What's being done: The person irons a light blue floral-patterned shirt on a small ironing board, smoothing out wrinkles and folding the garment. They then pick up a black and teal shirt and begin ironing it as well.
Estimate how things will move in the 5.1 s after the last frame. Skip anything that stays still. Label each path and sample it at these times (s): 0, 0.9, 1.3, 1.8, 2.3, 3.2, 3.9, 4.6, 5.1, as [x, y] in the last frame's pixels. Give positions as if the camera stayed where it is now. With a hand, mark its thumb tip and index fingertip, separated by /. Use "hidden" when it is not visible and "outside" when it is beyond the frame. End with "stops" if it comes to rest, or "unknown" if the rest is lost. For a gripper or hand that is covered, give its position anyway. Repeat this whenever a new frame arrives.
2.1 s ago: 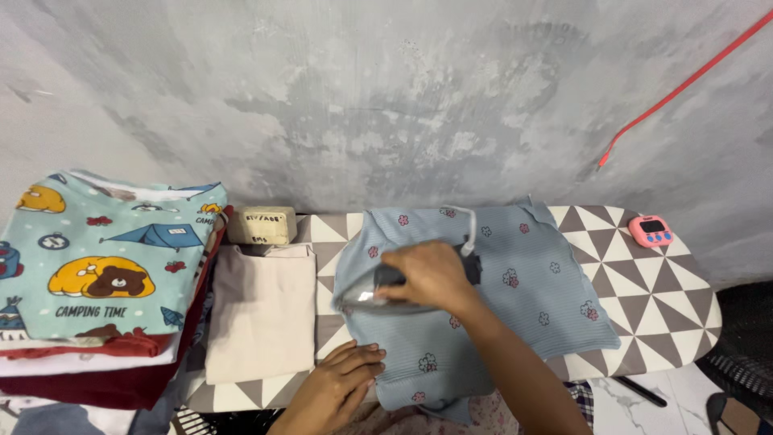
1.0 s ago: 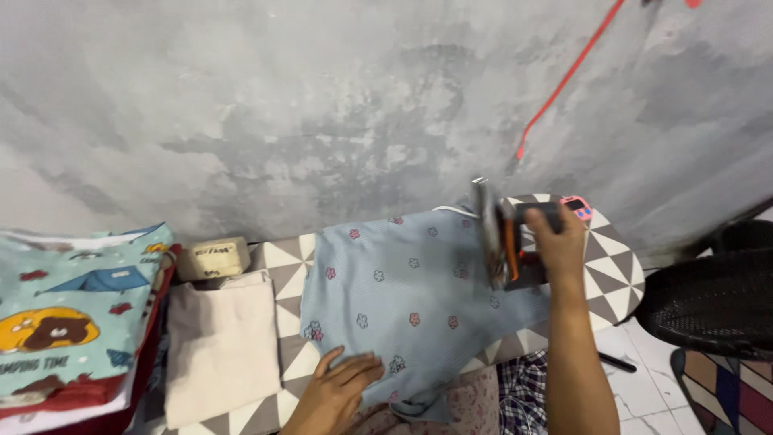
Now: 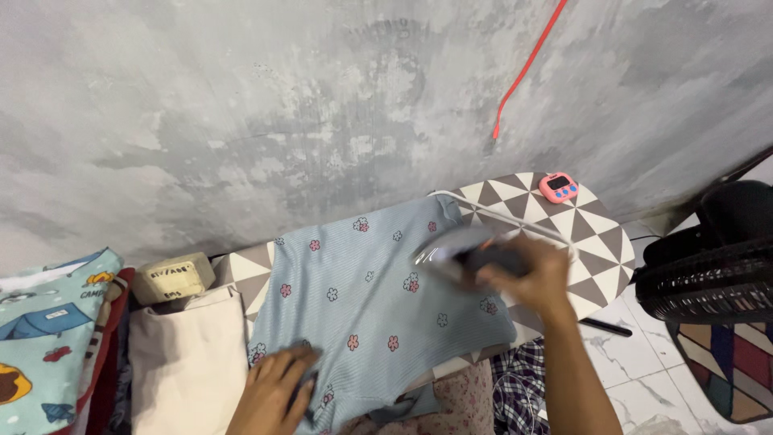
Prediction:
dark grey and orange clothes iron: [481, 260] [514, 226] [556, 222] [550, 215] [550, 215] [550, 215] [550, 215] [441, 294] [496, 247]
light blue floral shirt: [377, 304] [384, 304] [385, 302] [377, 300] [400, 312] [395, 317] [391, 312] [378, 310] [383, 299]
left hand: [308, 388]/[314, 356] [349, 368]/[330, 310] [390, 409]/[401, 345] [354, 399]/[351, 382] outside/[363, 422] [265, 322]/[185, 291] [262, 262]/[232, 239] [246, 271]/[225, 247] [245, 278]/[219, 252]
right hand: [481, 276]/[502, 251] [518, 194]/[540, 198] [604, 221]/[586, 221] [487, 309]/[506, 305] [540, 376]/[546, 375] [531, 372]/[539, 377] [606, 235]/[609, 229] [424, 306]/[442, 279] [462, 220]/[489, 212]

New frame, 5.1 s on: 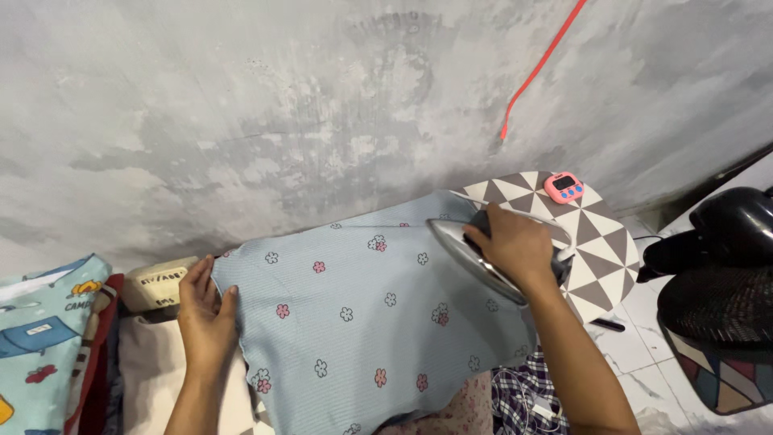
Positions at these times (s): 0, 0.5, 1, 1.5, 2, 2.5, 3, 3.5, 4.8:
dark grey and orange clothes iron: [498, 254] [498, 254] [353, 292] [308, 275] [295, 262] [290, 276] [399, 252] [504, 244] [563, 205]
left hand: [234, 290]/[206, 263] [232, 291]/[205, 260] [223, 289]/[201, 259] [213, 289]/[203, 263] [202, 288]/[189, 272] [204, 289]/[193, 276] [211, 294]/[201, 280] [379, 347]/[376, 301] [358, 365]/[352, 322]
right hand: [464, 228]/[491, 218] [463, 244]/[484, 229] [314, 311]/[326, 278] [258, 292]/[281, 259] [240, 266]/[264, 240] [254, 303]/[263, 271] [362, 239]/[379, 214] [474, 209]/[503, 201] [521, 293]/[532, 298]

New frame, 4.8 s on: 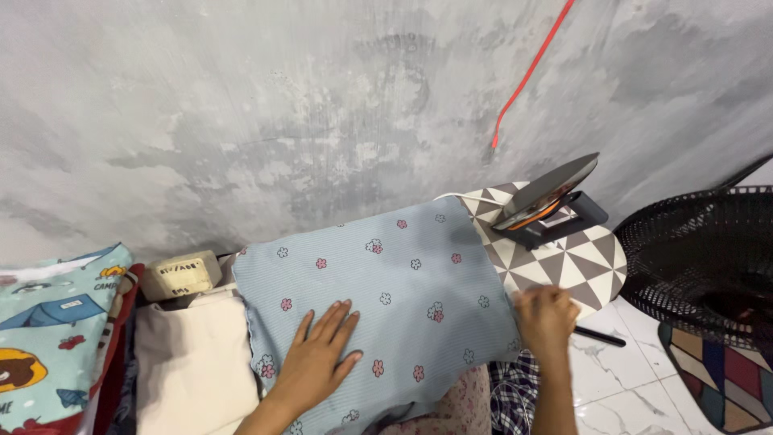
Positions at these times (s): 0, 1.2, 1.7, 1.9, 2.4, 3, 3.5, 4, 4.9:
dark grey and orange clothes iron: [551, 207] [551, 207] [551, 207] [551, 207] [496, 243] [516, 241] [443, 270] [366, 273] [318, 251]
light blue floral shirt: [380, 309] [410, 313] [401, 314] [401, 314] [399, 309] [396, 307] [384, 311] stops
left hand: [360, 354]/[355, 314] outside/[310, 433] [292, 388]/[291, 369] [296, 293]/[268, 269] [290, 277]/[271, 258] [265, 278]/[244, 255] [253, 282]/[235, 258] [252, 289]/[235, 268] [247, 292]/[221, 263]
right hand: [519, 294]/[530, 299] [545, 360]/[546, 362] [593, 298]/[609, 289] [585, 219]/[603, 210] [503, 247]/[513, 233] [482, 217]/[511, 213] [408, 266]/[427, 249] [331, 287]/[348, 258] [275, 252]/[294, 230]

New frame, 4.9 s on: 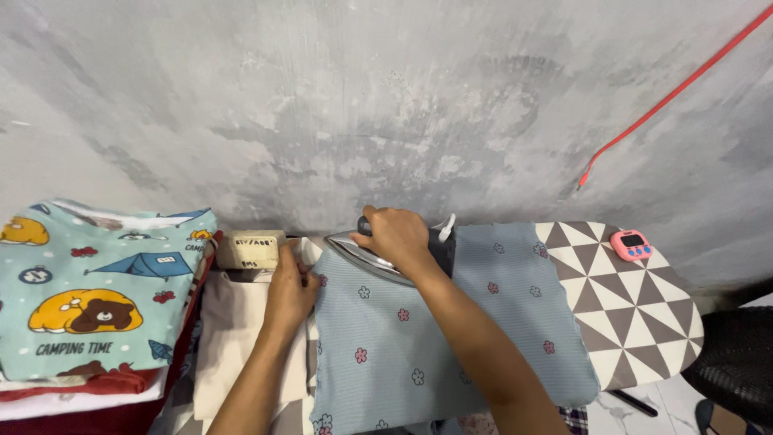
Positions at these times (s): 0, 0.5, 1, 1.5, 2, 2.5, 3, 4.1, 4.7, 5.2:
dark grey and orange clothes iron: [393, 253] [403, 245] [528, 261] [539, 328] [588, 294] [633, 271] [650, 266] [650, 263] [650, 263] [627, 262]
light blue floral shirt: [449, 326] [449, 326] [449, 326] [449, 326] [449, 326] [449, 326] [449, 326] [452, 335] [441, 357] [438, 355]
left hand: [311, 274]/[294, 240] [310, 279]/[296, 243] [313, 278]/[298, 243] [312, 277]/[300, 243] [315, 278]/[304, 242] [348, 278]/[338, 245] [384, 312]/[380, 269] [323, 384]/[332, 341] [351, 317]/[329, 270] [353, 271]/[361, 258]
right hand: [350, 242]/[372, 225] [359, 228]/[384, 213] [497, 226]/[525, 224] [500, 320]/[519, 298] [557, 264]/[584, 260] [666, 233]/[659, 243] [717, 282]/[696, 274] [578, 405]/[584, 404] [696, 328]/[723, 320] [655, 249]/[654, 254]

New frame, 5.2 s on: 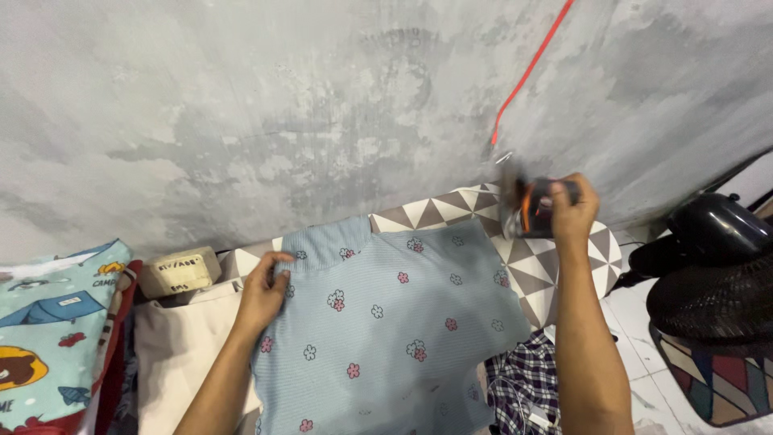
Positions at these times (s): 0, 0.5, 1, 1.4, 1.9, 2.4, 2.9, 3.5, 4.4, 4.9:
dark grey and orange clothes iron: [534, 203] [465, 248] [436, 249] [426, 249] [472, 246] [347, 279] [322, 281] [405, 258] [517, 246] [574, 219]
left hand: [288, 275]/[293, 260] [258, 282]/[266, 267] [262, 281]/[272, 267] [262, 284]/[270, 269] [272, 289]/[274, 262] [261, 291]/[257, 261] [257, 316]/[237, 273] [254, 322]/[271, 287] [257, 312]/[277, 280] [263, 305]/[277, 276]
right hand: [550, 185]/[553, 189] [428, 235]/[450, 230] [399, 238]/[422, 235] [391, 238]/[409, 228] [438, 233]/[458, 228] [301, 286]/[324, 264] [274, 294]/[296, 268] [365, 250]/[389, 234] [482, 222]/[507, 220] [621, 193]/[610, 205]

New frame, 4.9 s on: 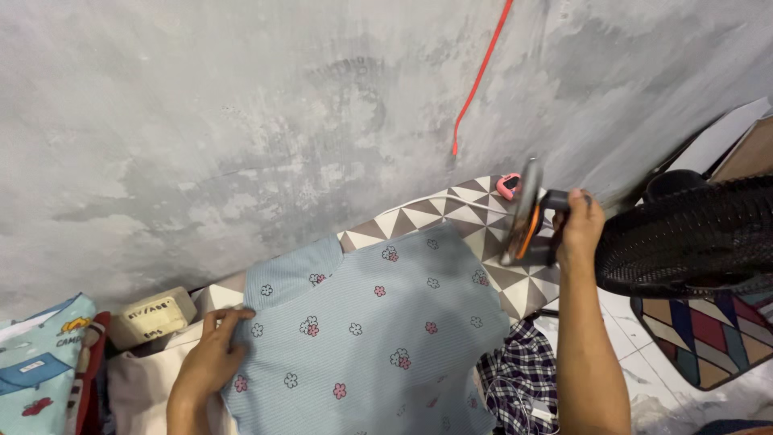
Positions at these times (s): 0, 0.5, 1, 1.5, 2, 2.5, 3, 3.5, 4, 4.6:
light blue floral shirt: [366, 338] [365, 338] [365, 340] [351, 309] [367, 317] [380, 323] [379, 322] [369, 309] [368, 300] [370, 295]
left hand: [241, 349]/[252, 316] [261, 319]/[251, 292] [266, 324]/[271, 288] [207, 272]/[197, 216] [266, 302]/[256, 260] outside outside [233, 375]/[227, 333] [324, 380]/[297, 363] [260, 252]/[265, 236]
right hand: [577, 189]/[568, 201] [580, 216]/[563, 217] [427, 250]/[415, 224] [430, 157]/[436, 148] [414, 240]/[419, 217] [522, 339]/[526, 328] [513, 370]/[523, 352] [502, 307]/[487, 293] [477, 307]/[476, 295] [477, 308]/[478, 299]

